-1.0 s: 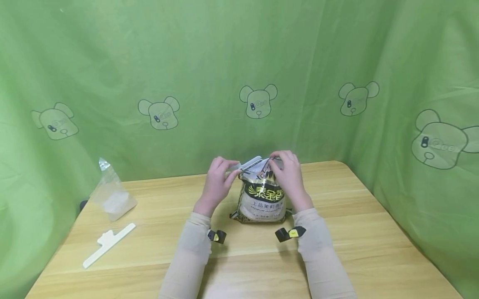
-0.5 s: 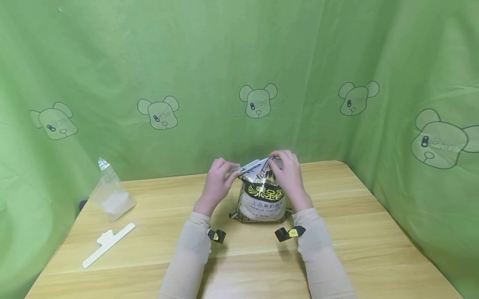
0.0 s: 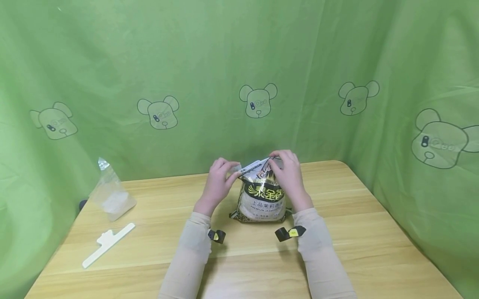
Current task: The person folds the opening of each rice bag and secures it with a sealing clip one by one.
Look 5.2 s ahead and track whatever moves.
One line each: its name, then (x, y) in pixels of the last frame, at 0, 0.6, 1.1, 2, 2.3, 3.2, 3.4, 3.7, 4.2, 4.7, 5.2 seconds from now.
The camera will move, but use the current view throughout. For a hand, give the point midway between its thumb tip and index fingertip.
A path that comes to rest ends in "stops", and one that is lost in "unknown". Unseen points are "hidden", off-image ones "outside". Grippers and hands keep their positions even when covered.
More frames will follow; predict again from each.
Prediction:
pale grey sealing clip: (242, 169) (241, 169) (239, 170) (238, 170) (239, 170) (248, 167) (250, 167) (251, 166) (253, 166) (255, 165) (259, 163)
left hand: (251, 168) (247, 168) (241, 172) (243, 170) (243, 170) (252, 169) (254, 168) (255, 168) (257, 168) (258, 168) (262, 167)

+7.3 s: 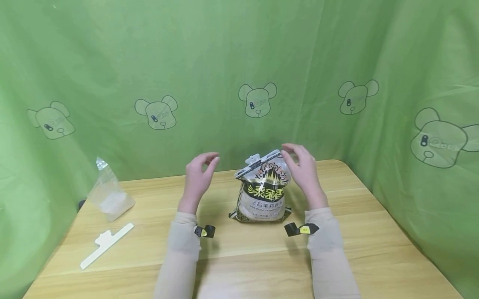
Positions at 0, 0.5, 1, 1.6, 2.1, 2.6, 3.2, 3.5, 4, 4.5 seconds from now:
small clear bag of rice: (111, 195) (111, 195) (111, 195) (111, 195) (111, 195) (111, 195) (112, 192) (123, 190) (140, 184) (152, 181)
left hand: (230, 155) (201, 150) (167, 152) (130, 167) (107, 184) (108, 191) (116, 194) (126, 191) (143, 184) (155, 181)
right hand: (294, 148) (281, 149) (262, 156) (239, 172) (225, 186) (219, 197) (216, 202) (217, 201) (211, 200) (199, 191)

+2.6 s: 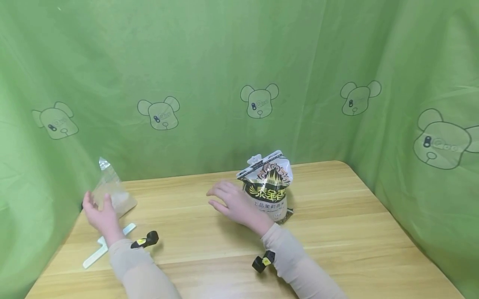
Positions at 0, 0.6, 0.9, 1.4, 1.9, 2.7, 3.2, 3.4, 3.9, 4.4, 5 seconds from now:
small clear bag of rice: (115, 194) (116, 191) (127, 189) (143, 183) (156, 181) (172, 178) (178, 178) (179, 177) (183, 181) (189, 187) (200, 192)
left hand: (110, 191) (119, 194) (129, 191) (145, 184) (157, 181) (174, 180) (184, 178) (185, 178) (190, 182) (195, 186) (204, 191)
right hand: (220, 197) (218, 202) (218, 202) (213, 200) (201, 191) (196, 188) (202, 186) (204, 186) (208, 189) (215, 196) (225, 203)

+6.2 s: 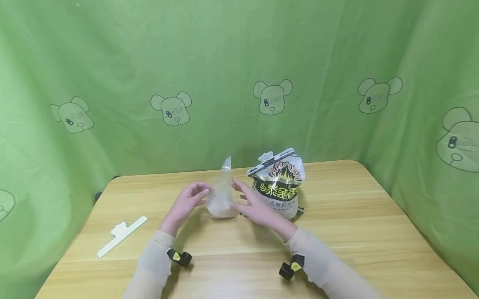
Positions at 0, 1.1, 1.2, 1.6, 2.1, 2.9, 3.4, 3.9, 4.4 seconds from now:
left hand: (222, 189) (222, 190) (222, 190) (221, 190) (221, 190) (220, 190) (227, 184) stops
right hand: (244, 189) (237, 165) (237, 166) (236, 170) (237, 176) (240, 180) stops

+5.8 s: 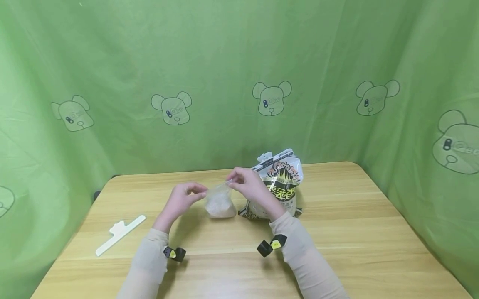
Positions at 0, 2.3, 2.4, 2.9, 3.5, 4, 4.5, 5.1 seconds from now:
left hand: (220, 191) (189, 175) (183, 173) (161, 181) (143, 202) (138, 219) (136, 226) (134, 225)

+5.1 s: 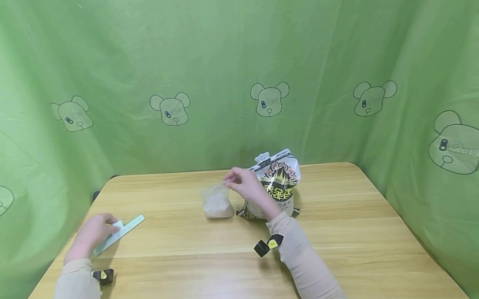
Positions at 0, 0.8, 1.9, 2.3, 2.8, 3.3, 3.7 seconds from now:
mint green sealing clip: (119, 233) (120, 223) (140, 197) (153, 195) (168, 198) (180, 195) (185, 194)
left hand: (132, 224) (134, 214) (153, 193) (165, 193) (180, 194) (191, 194) (197, 195)

